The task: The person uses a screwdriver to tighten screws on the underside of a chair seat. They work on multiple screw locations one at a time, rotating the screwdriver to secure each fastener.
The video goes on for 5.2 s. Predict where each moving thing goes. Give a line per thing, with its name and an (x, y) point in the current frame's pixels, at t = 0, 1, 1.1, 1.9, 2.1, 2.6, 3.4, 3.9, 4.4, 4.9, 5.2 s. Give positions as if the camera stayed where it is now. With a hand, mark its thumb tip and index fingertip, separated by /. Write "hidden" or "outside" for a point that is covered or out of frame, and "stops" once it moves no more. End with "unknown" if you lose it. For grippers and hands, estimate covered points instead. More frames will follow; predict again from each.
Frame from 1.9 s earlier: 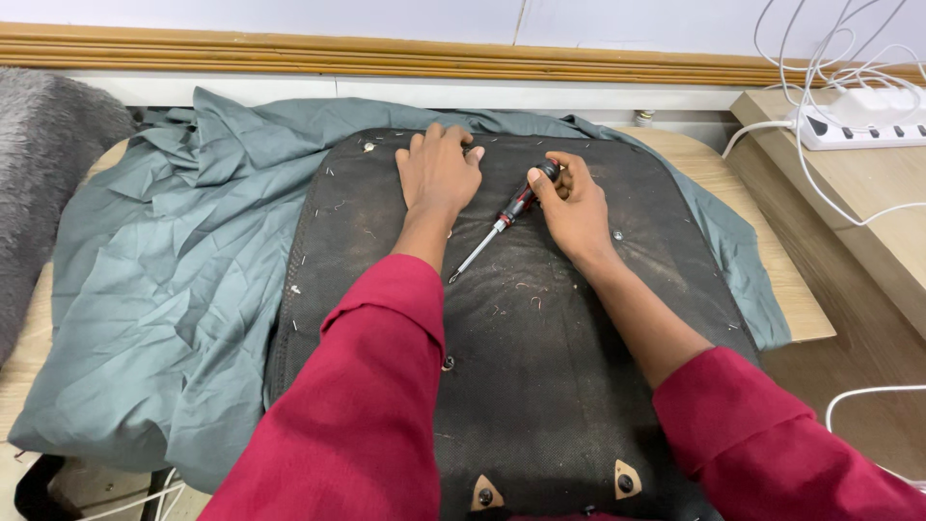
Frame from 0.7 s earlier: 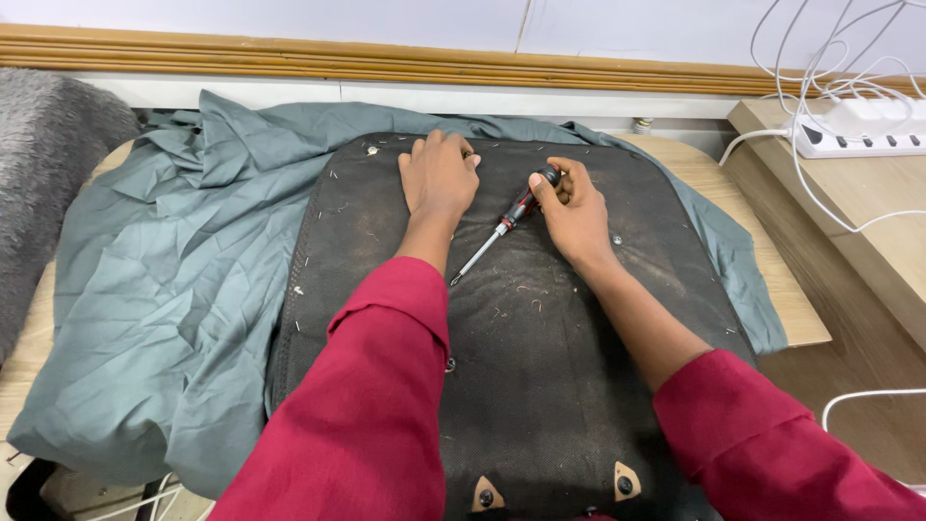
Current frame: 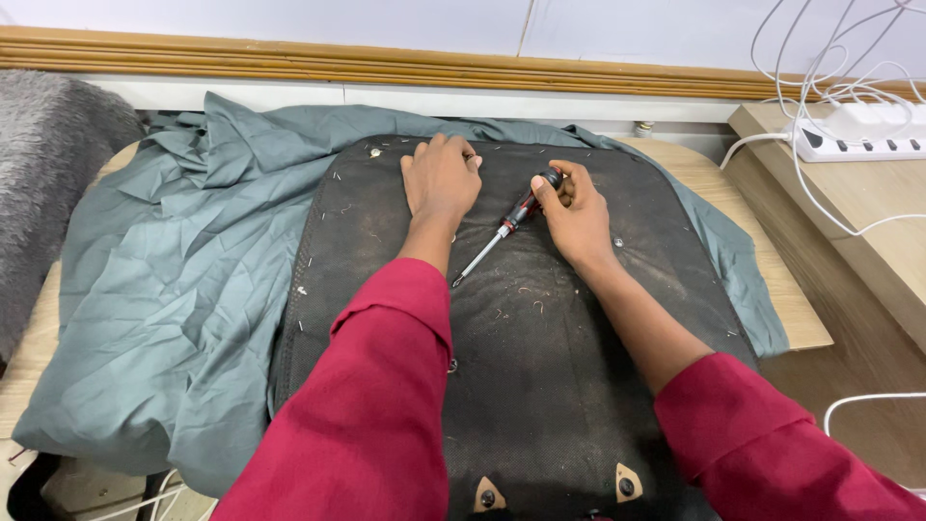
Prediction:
red and black screwdriver: (509, 226) (477, 229) stops
left hand: (476, 158)/(468, 158) (428, 122)/(430, 138) (428, 121)/(428, 138) (434, 119)/(437, 141) (438, 121)/(439, 144) (442, 125)/(441, 142) (449, 124)/(446, 142) (454, 128)/(452, 146) stops
right hand: (536, 182)/(551, 166) (464, 168)/(482, 161) (457, 169)/(475, 165) (464, 164)/(468, 147) (464, 162)/(470, 156) (462, 162)/(465, 152) (466, 149)/(483, 148) (469, 152)/(478, 151) (468, 153)/(472, 145) (466, 149)/(478, 143) (482, 141)/(484, 141)

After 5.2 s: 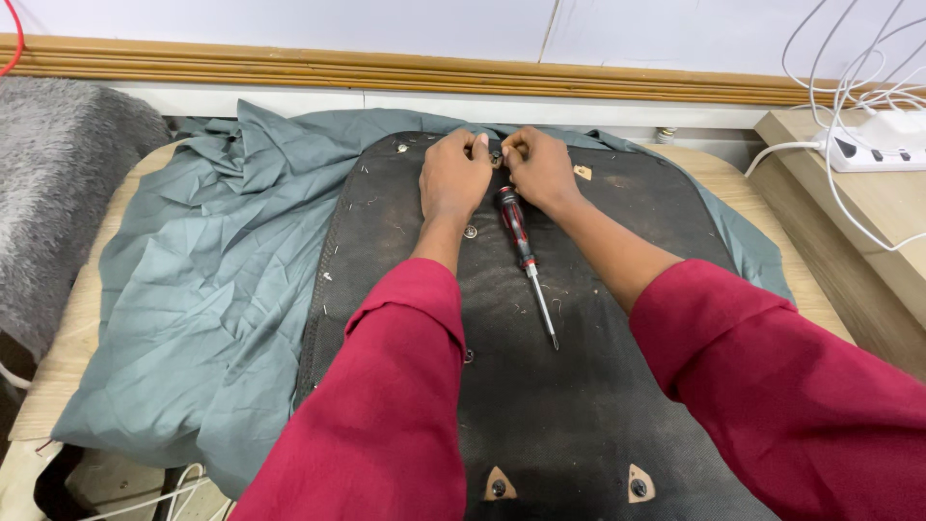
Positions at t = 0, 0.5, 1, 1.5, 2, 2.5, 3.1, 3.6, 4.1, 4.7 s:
right hand: (506, 147)/(507, 147) (493, 158)/(500, 150) (493, 155)/(495, 149) (497, 153)/(494, 146) (493, 160)/(495, 146) (494, 155)/(493, 144) (492, 157)/(494, 140) (495, 156)/(497, 138) (499, 159)/(492, 134) (493, 158)/(493, 142)

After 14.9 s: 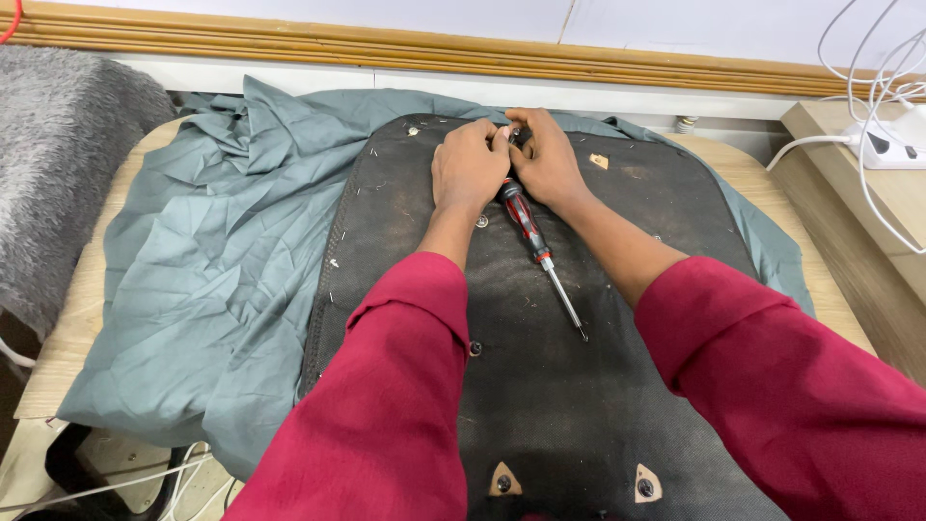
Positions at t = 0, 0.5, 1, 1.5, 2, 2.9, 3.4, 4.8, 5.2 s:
small black screw: (517, 135) (516, 134) (516, 133) (515, 131) (515, 132) (513, 132) (515, 137) (556, 125) (591, 143)
left hand: (504, 130)/(499, 142) (505, 130)/(499, 139) (505, 128)/(499, 142) (504, 128)/(500, 141) (503, 128)/(497, 141) (501, 127)/(497, 142) (502, 129)/(496, 142) (518, 137)/(504, 118) (513, 113)/(486, 112)
right hand: (510, 144)/(513, 115) (509, 142)/(515, 113) (511, 143)/(515, 118) (512, 143)/(512, 114) (511, 142)/(515, 117) (509, 143)/(505, 126) (505, 144)/(507, 116) (548, 124)/(553, 106) (578, 146)/(581, 129)

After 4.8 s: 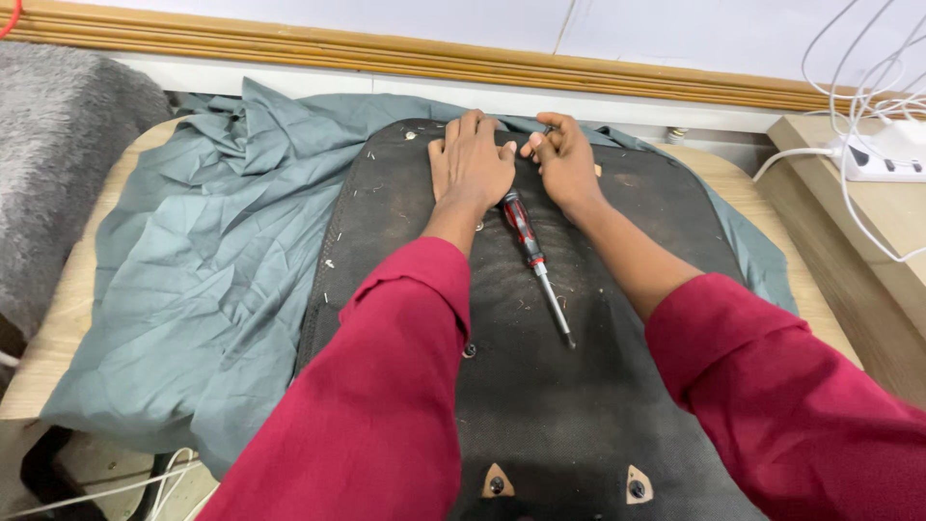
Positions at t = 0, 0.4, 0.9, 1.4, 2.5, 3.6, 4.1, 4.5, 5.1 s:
black chair seat: (528, 308) (530, 305) (481, 314) (471, 318) stops
small black screw: (546, 136) (579, 154) (542, 156) (523, 141) (511, 149) hidden hidden hidden hidden
left hand: (508, 147)/(494, 129) (503, 124)/(477, 123) (429, 152)/(405, 141) (497, 175)/(484, 140) unknown
right hand: (537, 135)/(542, 118) (566, 156)/(569, 140) (538, 156)/(546, 140) (518, 142)/(523, 130) (503, 156)/(513, 141) (505, 138)/(512, 140) (504, 143)/(511, 147) (506, 144)/(514, 141) (500, 142)/(513, 151)

